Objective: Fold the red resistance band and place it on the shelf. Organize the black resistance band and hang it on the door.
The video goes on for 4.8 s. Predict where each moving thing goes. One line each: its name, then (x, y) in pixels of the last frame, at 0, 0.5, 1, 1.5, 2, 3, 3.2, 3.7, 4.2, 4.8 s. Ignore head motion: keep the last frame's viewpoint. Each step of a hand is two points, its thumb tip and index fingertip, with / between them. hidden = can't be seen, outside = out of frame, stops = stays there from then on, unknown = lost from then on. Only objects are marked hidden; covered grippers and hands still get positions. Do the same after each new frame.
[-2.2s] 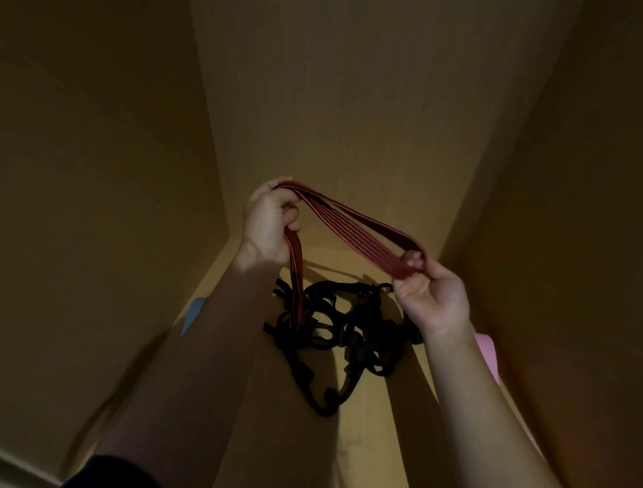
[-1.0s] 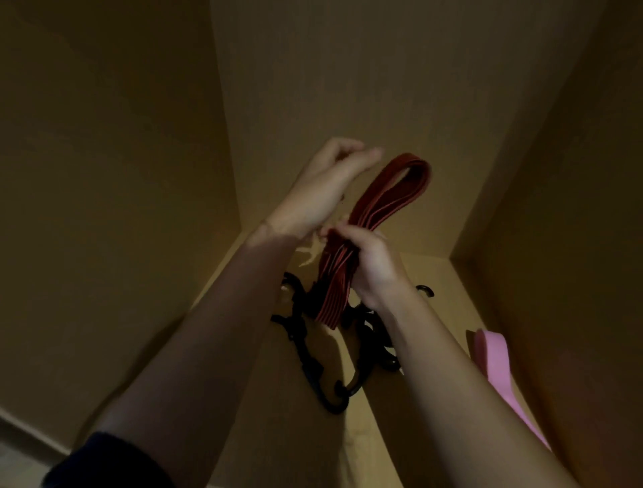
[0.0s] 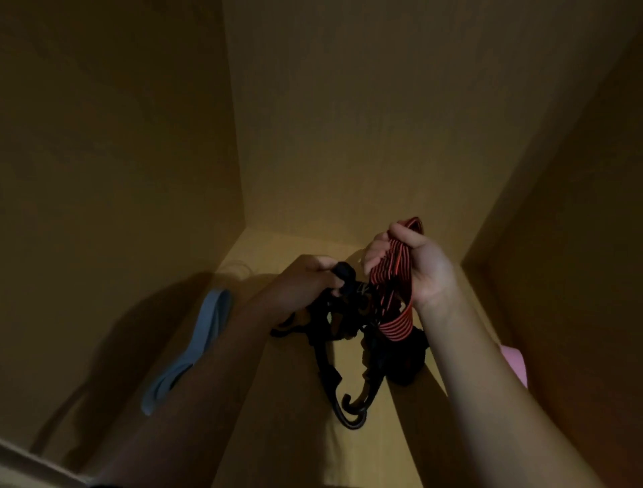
red striped resistance band: (398, 274) (284, 236) (257, 249) (259, 252) (263, 264) stops
black strap with hooks: (321, 332) (293, 370) (277, 371) (279, 369) (319, 373) (362, 332) (379, 293) (391, 300) (360, 323) (301, 425)
left hand: (339, 279)/(354, 276) (294, 310)/(296, 303) (262, 300)/(258, 308) (280, 298)/(272, 307) (321, 317)/(320, 316) (371, 335)/(357, 334) (357, 295)/(358, 304) (371, 332)/(386, 290) (382, 351)/(378, 286) (376, 355)/(371, 387)
right hand: (387, 224)/(387, 236) (273, 213)/(275, 225) (251, 252)/(252, 256) (248, 244)/(264, 260) (361, 309)/(354, 312) (397, 333)/(401, 358) (431, 337)/(445, 332) (461, 314)/(453, 312) (391, 305)/(381, 311) (322, 410)/(306, 403)

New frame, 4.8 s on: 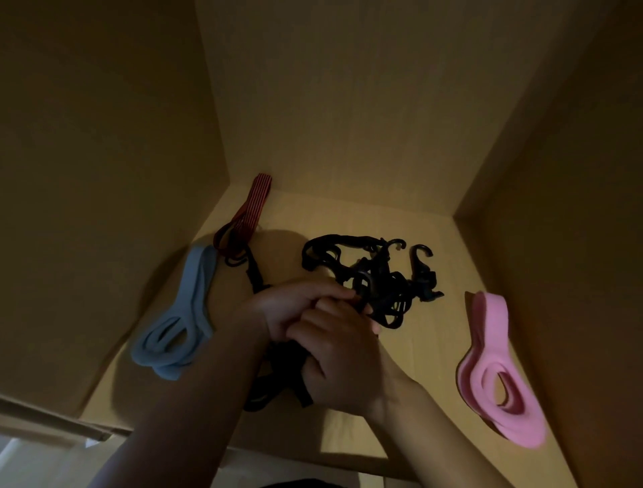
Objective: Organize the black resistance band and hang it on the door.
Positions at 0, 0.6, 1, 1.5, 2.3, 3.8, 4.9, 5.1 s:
black strap with hooks: (386, 302) (375, 294) (374, 292) (382, 258) (421, 180) (435, 180) (422, 239) (415, 238)
black strap with hooks: (286, 362) (299, 355) (297, 361) (310, 341) (352, 202) (337, 199) (338, 278) (337, 282)
left hand: (359, 297)/(350, 324) (341, 276)/(340, 285) (350, 293)/(361, 296) (392, 273)/(396, 263) (394, 64)/(408, 80) (323, 101)/(338, 108) (407, 191)/(400, 206) (403, 199)/(408, 211)
right hand: (305, 348)/(291, 343) (369, 329)/(357, 325) (357, 333)/(350, 326) (376, 226)/(372, 233) (428, 135)/(414, 136) (438, 220)/(443, 212) (387, 198)/(384, 220) (389, 209)/(387, 216)

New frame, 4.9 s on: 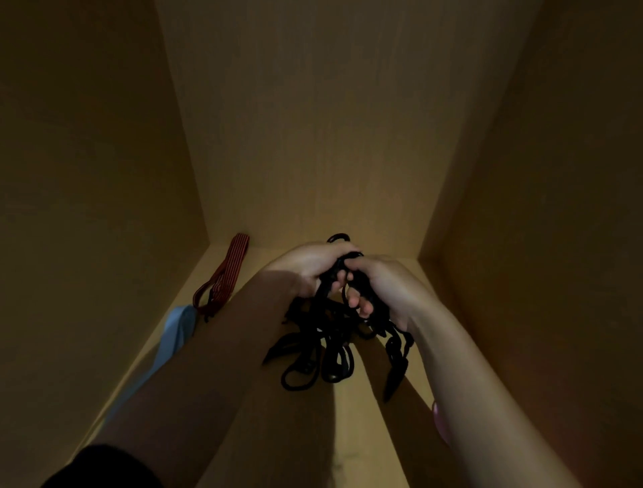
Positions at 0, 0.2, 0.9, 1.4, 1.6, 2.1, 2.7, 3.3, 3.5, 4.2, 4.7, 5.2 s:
black strap with hooks: (372, 297) (368, 295) (358, 278) (337, 270) (334, 276) (339, 285) (349, 314) (363, 308) (356, 312) (329, 369) (327, 410) (310, 409)
black strap with hooks: (306, 337) (307, 340) (330, 284) (314, 272) (310, 277) (307, 297) (312, 362) (292, 379) (292, 370) (293, 391) (291, 401) (269, 403)
left hand: (363, 250)/(357, 264) (361, 257)/(366, 268) (328, 208)/(328, 219) (302, 198)/(307, 208) (294, 205)/(301, 214) (296, 221)/(305, 229) (366, 272)/(367, 288) (359, 306)/(365, 330) (334, 291)/(351, 306) (342, 261)/(370, 276) (350, 294)/(339, 312) (341, 299)/(333, 341)
right hand: (344, 259)/(341, 279) (347, 268)/(346, 275) (343, 298)/(347, 298) (343, 344)/(334, 318) (353, 344)/(340, 324) (356, 340)/(373, 363) (370, 247)/(340, 271) (381, 270)/(375, 263) (377, 285)/(379, 281) (305, 309)/(301, 319) (290, 341)/(278, 360) (281, 336)/(261, 351)

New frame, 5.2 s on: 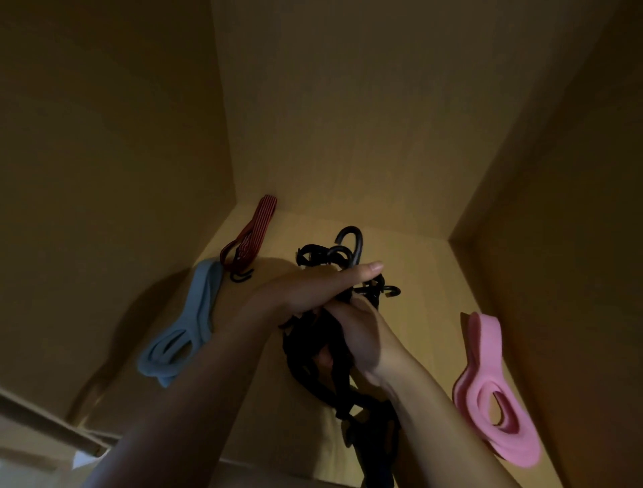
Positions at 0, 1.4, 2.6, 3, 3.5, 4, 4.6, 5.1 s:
black strap with hooks: (313, 255) (373, 284) (359, 241) (381, 244) (379, 275) (391, 284) (417, 416) hidden
black strap with hooks: (340, 357) (327, 367) (342, 310) (340, 307) (340, 322) (338, 329) (338, 429) hidden
black strap with hooks: (301, 347) (303, 352) (319, 303) (313, 300) (309, 309) (315, 323) (305, 420) hidden
left hand: (381, 257)/(367, 298) (336, 248)/(346, 265) (372, 161)/(373, 170) (346, 154)/(348, 164) (335, 182)/(329, 192) (357, 190)/(360, 201) (376, 216)/(390, 237) unknown
right hand: (316, 288)/(295, 300) (389, 273)/(384, 276) (354, 193)/(343, 197) (349, 247)/(365, 240) (366, 290)/(352, 270) (366, 241)/(356, 225) (415, 260)/(364, 307) unknown

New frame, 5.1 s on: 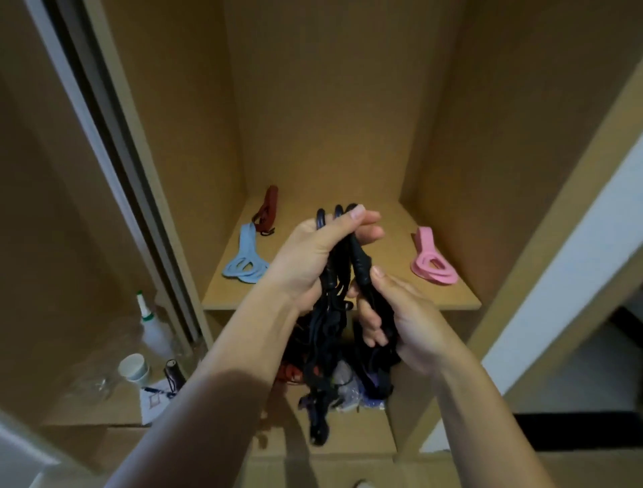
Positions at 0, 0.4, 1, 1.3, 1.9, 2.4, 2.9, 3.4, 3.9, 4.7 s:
black strap with hooks: (374, 322) outside hidden hidden hidden hidden hidden hidden hidden hidden
black strap with hooks: (330, 322) (428, 458) hidden hidden hidden hidden hidden outside hidden hidden
black strap with hooks: (315, 327) (403, 472) hidden hidden hidden outside hidden outside hidden hidden
left hand: (366, 210)/(387, 224) (549, 320)/(576, 321) unknown
right hand: (369, 264)/(348, 294) (518, 366)/(459, 373) unknown

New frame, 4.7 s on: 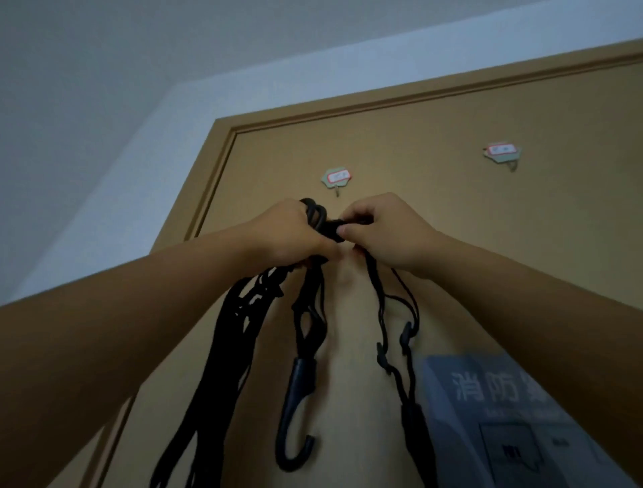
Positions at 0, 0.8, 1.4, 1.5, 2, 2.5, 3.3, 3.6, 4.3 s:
black strap with hooks: (340, 229) (325, 193) (319, 219) (318, 224) (304, 245) hidden hidden hidden hidden
black strap with hooks: (229, 367) (253, 292) (259, 322) (267, 337) (264, 433) hidden hidden hidden hidden
black strap with hooks: (209, 372) (235, 295) (241, 326) (246, 341) (245, 433) hidden hidden hidden hidden
left hand: (339, 252)/(327, 249) (316, 183)/(305, 189) (327, 199)/(313, 212) (329, 200)/(310, 218) (316, 243)/(313, 281) outside unknown
right hand: (338, 226)/(332, 227) (346, 175)/(344, 177) (347, 197)/(352, 212) (343, 204)/(345, 219) (340, 242)/(343, 250) outside unknown

